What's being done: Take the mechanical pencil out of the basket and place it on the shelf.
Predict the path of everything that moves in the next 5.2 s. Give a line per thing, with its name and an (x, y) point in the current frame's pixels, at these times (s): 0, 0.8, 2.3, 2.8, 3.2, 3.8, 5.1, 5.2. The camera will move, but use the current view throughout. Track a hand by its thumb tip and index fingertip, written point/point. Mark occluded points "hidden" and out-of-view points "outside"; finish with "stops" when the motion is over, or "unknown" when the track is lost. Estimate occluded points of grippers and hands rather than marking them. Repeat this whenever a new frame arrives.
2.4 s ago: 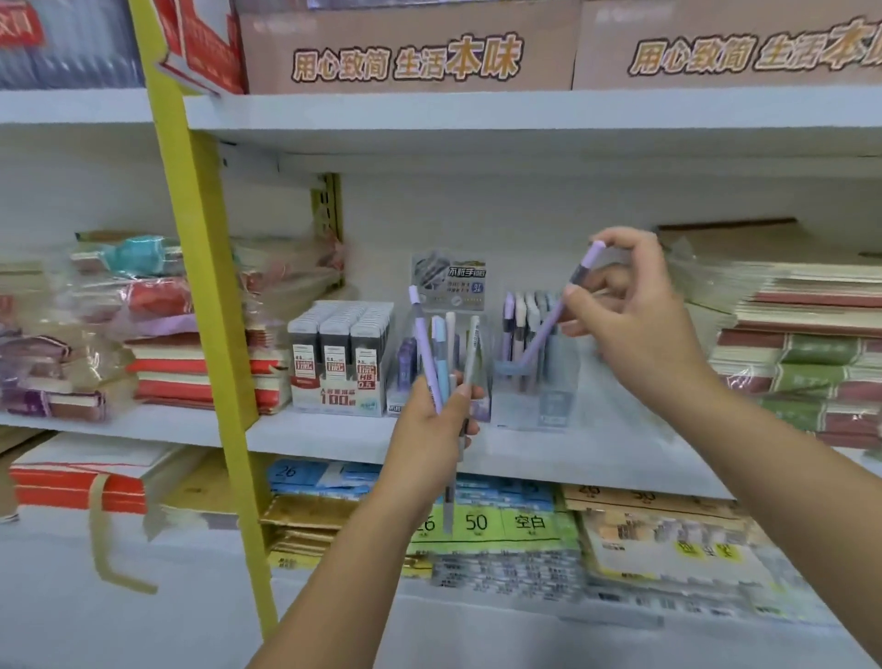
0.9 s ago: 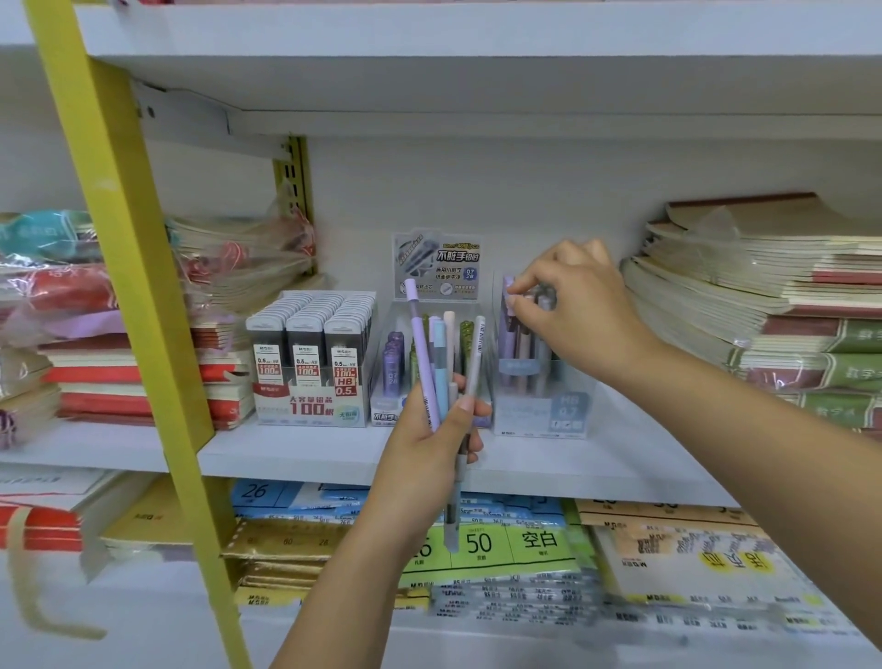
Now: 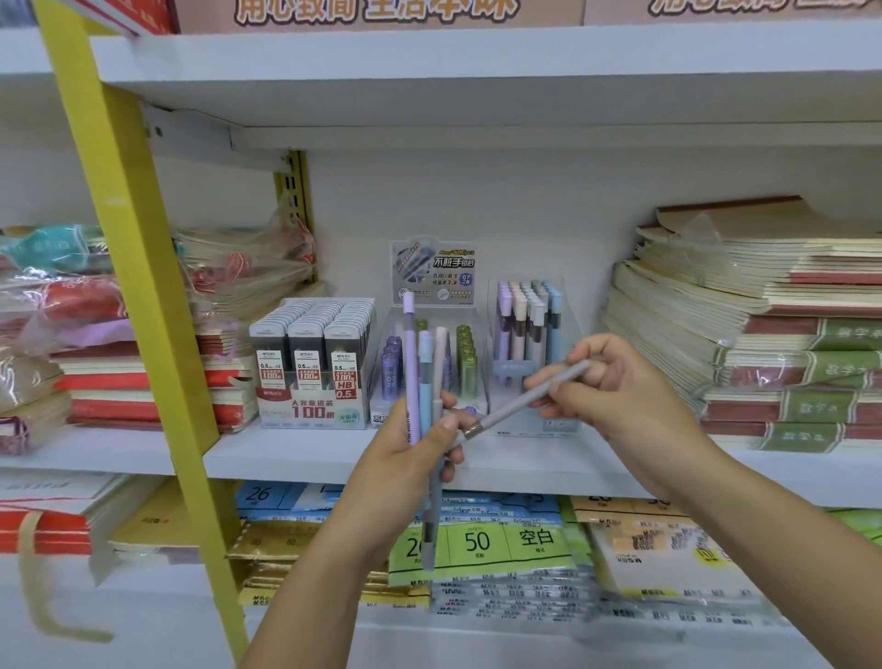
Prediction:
grey mechanical pencil: (526, 399) (550, 482) (537, 351) (537, 351) hidden hidden hidden hidden
purple mechanical pencil: (412, 370) (411, 358) (448, 366) (539, 317) (519, 312) (504, 332) (501, 341) (501, 341)
pale pink mechanical pencil: (440, 382) (437, 372) (476, 384) (444, 387) (420, 390) (410, 386) (491, 380) (510, 374)
blue mechanical pencil: (426, 396) (428, 387) (461, 394) (473, 426) (406, 399) (396, 397) (448, 417) (441, 417)
left hand: (454, 414)/(461, 402) (454, 398)/(457, 385) (481, 414)/(493, 402) (490, 446)/(508, 437) (430, 411)/(446, 413) (422, 408)/(439, 406) (473, 438)/(495, 427) (468, 436)/(486, 432)
right hand: (549, 386)/(567, 364) (502, 445)/(481, 398) (549, 316)/(537, 306) (568, 273)/(577, 248) (528, 283)/(527, 256) (500, 303)/(505, 276) (506, 345)/(502, 330) (535, 338)/(536, 327)

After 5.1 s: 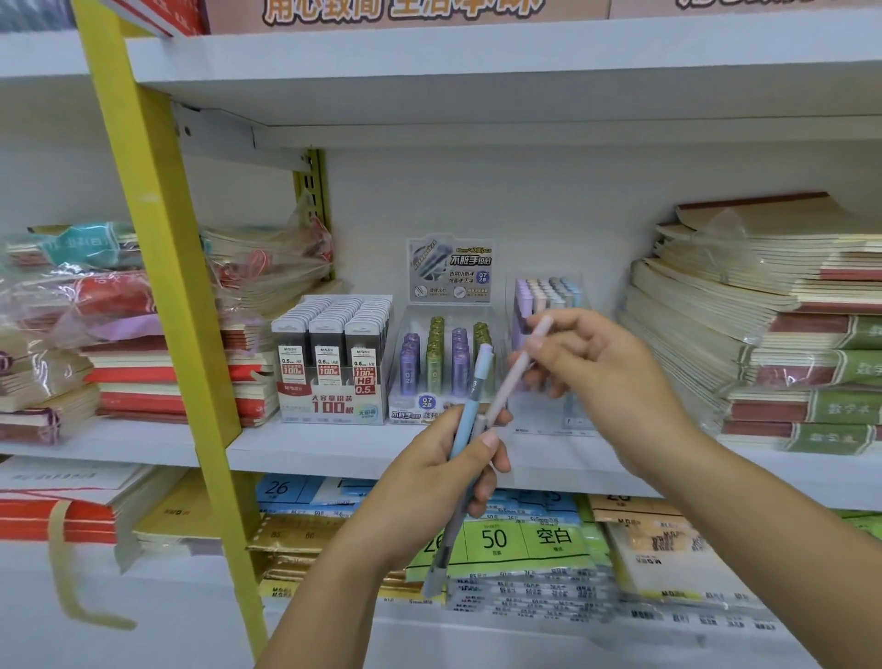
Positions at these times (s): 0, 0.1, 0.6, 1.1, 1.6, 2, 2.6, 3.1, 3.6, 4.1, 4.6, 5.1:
pale pink mechanical pencil: (514, 375) (532, 370) (528, 438) (573, 271) (546, 332) (544, 332) (544, 340) stops
purple mechanical pencil: hidden hidden (461, 392) (440, 388) (421, 384) (422, 386) (476, 406) (559, 360) (552, 337) (525, 334) (521, 341) (541, 337)
blue mechanical pencil: (469, 412) (463, 413) (464, 414) (429, 390) (419, 404) (422, 407) (465, 423) (448, 422) (446, 411) (424, 412) (423, 413) (464, 420)
blue mechanical pencil: hidden hidden hidden (446, 478) (447, 479) (446, 482) (466, 515) (407, 546) (434, 524) (440, 483) (441, 480) (457, 503)
left hand: (494, 434)/(516, 423) (488, 432)/(506, 429) (485, 422)/(503, 408) (456, 410)/(471, 401) (449, 402)/(463, 398) (452, 403)/(462, 401) (496, 430)/(515, 428) (471, 428)/(492, 423) (482, 417)/(494, 417) (452, 419)/(471, 404) (454, 417)/(472, 412) (495, 427)/(521, 428)
right hand: (528, 341)/(523, 326) (557, 335)/(557, 324) (519, 452)/(513, 433) (572, 254)/(608, 192) (542, 324)/(551, 277) (543, 318)/(547, 272) (491, 376)/(480, 364) (592, 315)/(578, 302) (583, 298)/(596, 275) (519, 302)/(544, 283) (513, 305)/(537, 294) (473, 388)/(468, 389)

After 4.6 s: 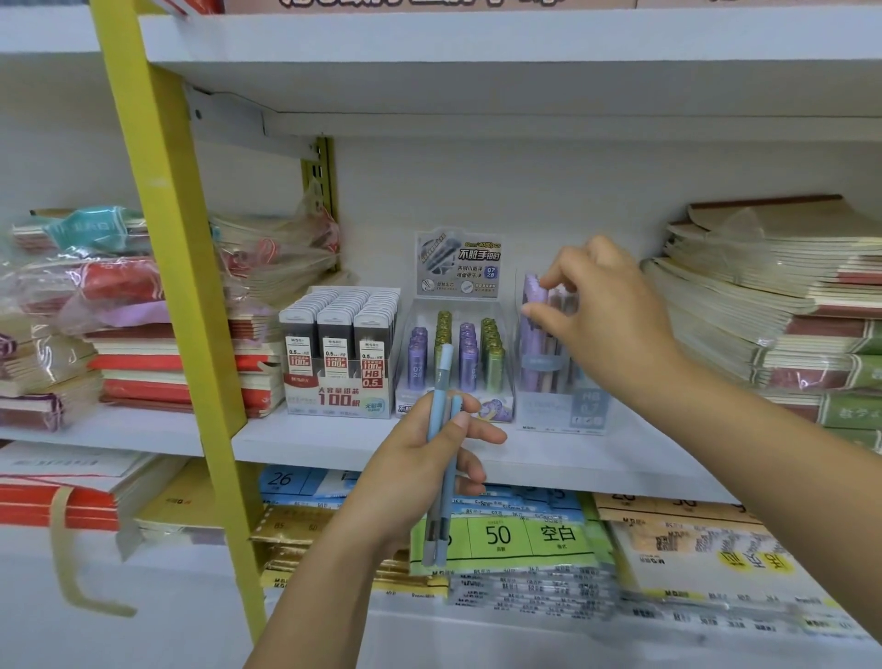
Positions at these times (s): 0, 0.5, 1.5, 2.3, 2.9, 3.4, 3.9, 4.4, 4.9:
purple mechanical pencil: (535, 338) (554, 337) stops
blue mechanical pencil: (438, 408) (484, 417) (643, 301) (599, 341) (642, 323) stops
blue mechanical pencil: (449, 476) (466, 499) (494, 475) (485, 439) (541, 388) (531, 382) (566, 406) (657, 280) (619, 330)
grey mechanical pencil: hidden hidden (479, 471) (472, 461) (503, 442) (404, 433) (458, 432) (482, 422) (483, 436)
left hand: (463, 412)/(481, 408) (506, 424)/(533, 425) (505, 406)/(503, 420) (495, 393)/(508, 398) (537, 368)/(569, 375) (459, 381)/(458, 372) (504, 376)/(506, 382) (501, 378)/(527, 370) (509, 381)/(523, 353)
right hand: (525, 302)/(550, 291) (485, 384)/(480, 385) (627, 285)/(648, 262) (593, 317)/(593, 293) (555, 324)/(542, 332) (570, 386)/(561, 363) (536, 408)/(522, 394) (653, 275)/(701, 204) (613, 314)/(628, 269)

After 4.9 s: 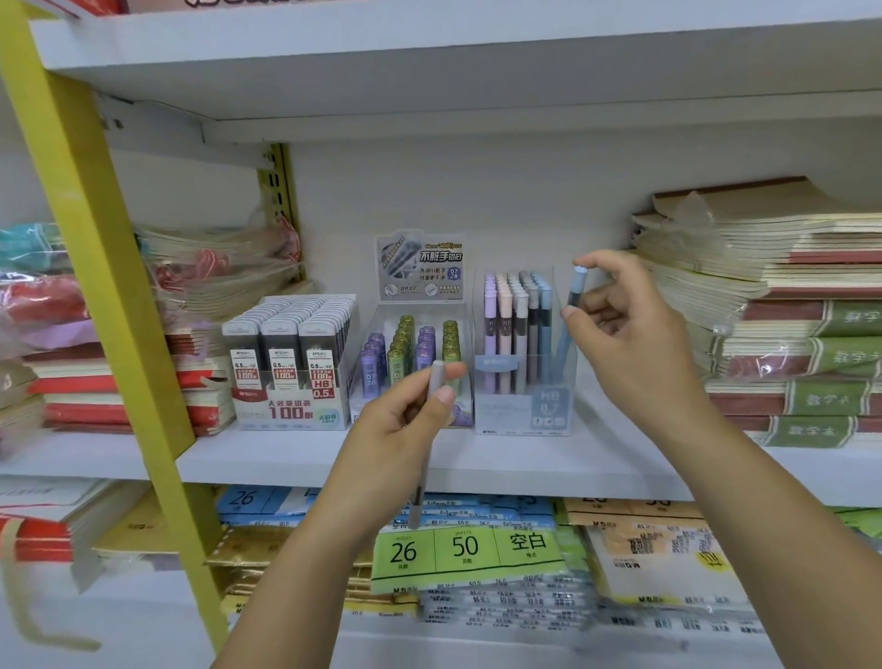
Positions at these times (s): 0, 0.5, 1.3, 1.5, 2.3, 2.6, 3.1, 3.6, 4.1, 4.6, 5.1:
blue mechanical pencil: (569, 324) (555, 334) (548, 331) stops
grey mechanical pencil: (426, 444) (422, 443) (490, 379) (524, 361) (580, 305) (555, 334) (535, 340) (519, 340) stops
left hand: (447, 384)/(467, 354) (440, 384)/(464, 355) (441, 369)/(430, 357) (451, 367)/(456, 386) (499, 403)/(491, 338) (505, 412)/(494, 343) (506, 415)/(493, 339) (451, 401)/(424, 335) (450, 363)/(447, 313) (446, 349)/(447, 292) (315, 342)/(322, 300)
right hand: (564, 308)/(573, 260) (553, 316)/(553, 276) (540, 405)/(526, 381) (580, 351)/(573, 344) (592, 286)/(619, 251) (563, 311)/(573, 281) (530, 340)/(535, 282) (514, 396)/(510, 332) (463, 309)/(466, 259) (469, 309)/(480, 273) (366, 363)/(366, 323)

